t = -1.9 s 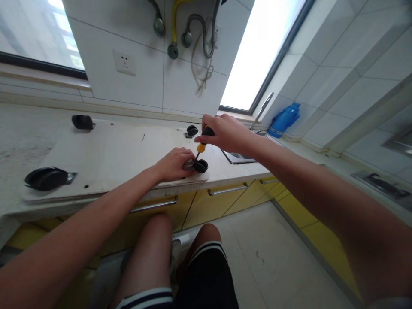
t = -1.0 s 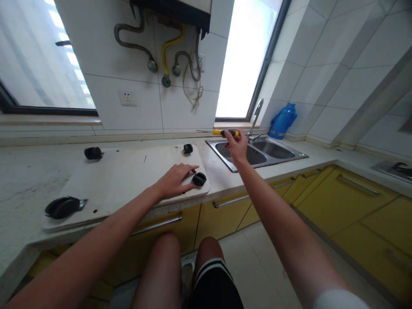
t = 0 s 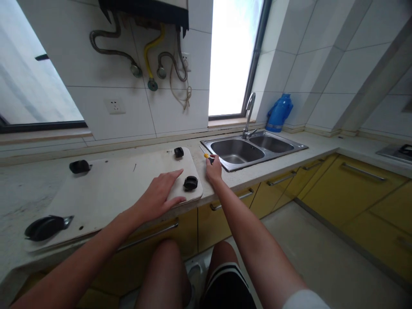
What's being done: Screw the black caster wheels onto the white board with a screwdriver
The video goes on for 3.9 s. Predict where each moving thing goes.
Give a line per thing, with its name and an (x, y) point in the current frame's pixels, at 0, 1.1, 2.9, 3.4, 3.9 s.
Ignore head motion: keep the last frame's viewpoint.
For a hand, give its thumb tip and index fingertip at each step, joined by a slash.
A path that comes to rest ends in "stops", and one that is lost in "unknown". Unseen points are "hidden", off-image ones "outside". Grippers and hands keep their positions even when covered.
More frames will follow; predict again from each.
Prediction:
yellow and black screwdriver: (208, 156) (151, 192) (225, 174) (229, 190) hidden
white board with caster wheels: (124, 186) (124, 186) (127, 188) (134, 187) (146, 191)
left hand: (183, 194)/(182, 172) (43, 222)/(52, 212) (31, 198)/(63, 194) unknown
right hand: (205, 156)/(210, 155) (135, 186)/(154, 200) (210, 172)/(207, 173) (220, 187)/(216, 177) (226, 193)/(229, 194)

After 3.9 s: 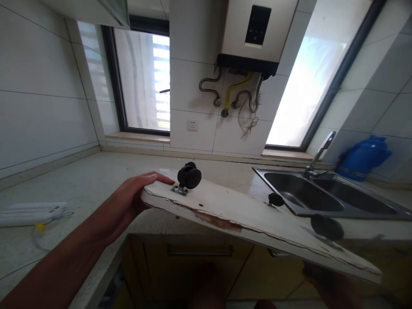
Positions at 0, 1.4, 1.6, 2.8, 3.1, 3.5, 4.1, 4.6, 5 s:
yellow and black screwdriver: hidden (301, 189) (299, 193) (275, 201) (270, 194) (276, 208) (286, 210) (289, 208) (291, 213)
white board with caster wheels: (248, 215) (222, 178) (222, 180) (215, 188) (213, 183) (234, 186) (257, 181) (258, 179) (261, 180)
left hand: (159, 176)/(170, 183) (177, 161)/(169, 164) (180, 166)/(173, 169) (189, 148)/(181, 157) (193, 181)/(175, 176) (210, 182)/(210, 185) (246, 192)/(236, 183) (246, 190)/(233, 180) (253, 196)/(238, 182)
right hand: (316, 247)/(313, 248) (288, 177)/(284, 181) (286, 180)/(283, 183) (263, 191)/(263, 195) (261, 185)/(260, 189) (267, 197)/(264, 200) (278, 198)/(276, 201) (281, 197)/(277, 201) (280, 200)/(278, 203)

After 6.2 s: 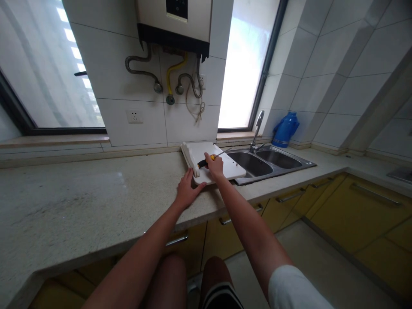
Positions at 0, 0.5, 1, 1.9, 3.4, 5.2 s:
yellow and black screwdriver: (212, 158) (209, 159) (205, 161) (203, 161) (200, 160) hidden
white board with caster wheels: (211, 160) (211, 161) (212, 160) (212, 161) (213, 160) (164, 170)
left hand: (204, 182)/(193, 168) (204, 182)/(193, 168) (205, 182)/(193, 168) (205, 182)/(192, 168) (204, 182)/(192, 168) (143, 191)/(156, 182)

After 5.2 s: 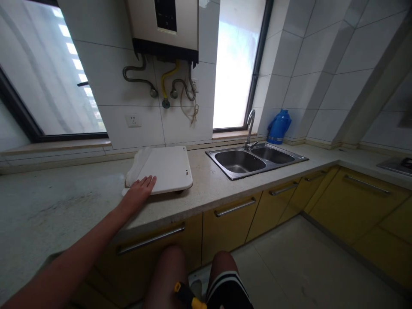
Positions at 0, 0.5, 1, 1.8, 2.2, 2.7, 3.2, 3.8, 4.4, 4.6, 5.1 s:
yellow and black screwdriver: hidden hidden (206, 263) (206, 262) (206, 262) (208, 262) (205, 261) (215, 257) (163, 189) (161, 191) (172, 184)
white board with caster wheels: (161, 167) (96, 178) (72, 185) (142, 176) (169, 170) (167, 167) (150, 169) (146, 171) (144, 172) stops
left hand: (142, 187)/(154, 179) (72, 208)/(92, 193) (44, 227)/(68, 204) (116, 209)/(135, 192) (151, 192)/(164, 182) (141, 190)/(157, 176) (121, 181)/(129, 177) (148, 206)/(148, 186) stops

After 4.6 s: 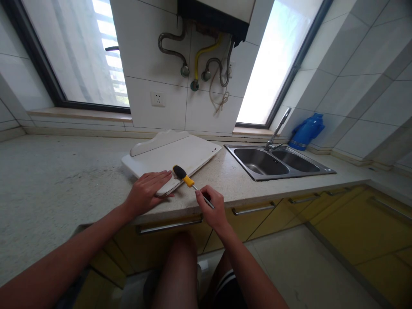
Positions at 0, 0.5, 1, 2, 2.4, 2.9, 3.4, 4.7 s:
yellow and black screwdriver: (190, 182) (196, 174) (223, 158) (206, 180) (213, 159) (221, 158) (198, 174) (197, 178)
right hand: (197, 191)/(200, 201) (209, 181)/(215, 185) (217, 171)/(222, 170) (208, 179)/(212, 175) (218, 171)/(221, 170) (216, 169)/(220, 168) (203, 179)/(206, 176) (202, 179)/(203, 175)

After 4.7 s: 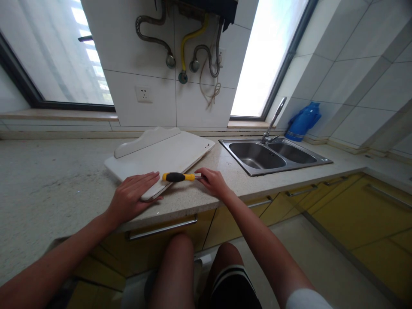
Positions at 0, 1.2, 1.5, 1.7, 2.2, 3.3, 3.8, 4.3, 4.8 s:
yellow and black screwdriver: (189, 177) (201, 159) (187, 182) (195, 184) (210, 155) (158, 138) (156, 138) (222, 140) (221, 155)
white board with caster wheels: (160, 155) (160, 155) (160, 155) (161, 155) (163, 159) (168, 173) (167, 173) (167, 171) (170, 170)
left hand: (161, 196)/(162, 177) (161, 197)/(163, 176) (160, 196)/(162, 176) (161, 197)/(162, 177) (171, 203)/(172, 182) (140, 204)/(163, 184) (142, 203)/(164, 184) (140, 202)/(162, 184) (132, 200)/(157, 181)
right hand: (194, 178)/(196, 174) (203, 168)/(206, 165) (192, 182)/(193, 176) (194, 180)/(197, 176) (206, 164)/(209, 162) (160, 148)/(166, 143) (158, 147)/(164, 142) (212, 151)/(219, 149) (217, 163)/(221, 162)

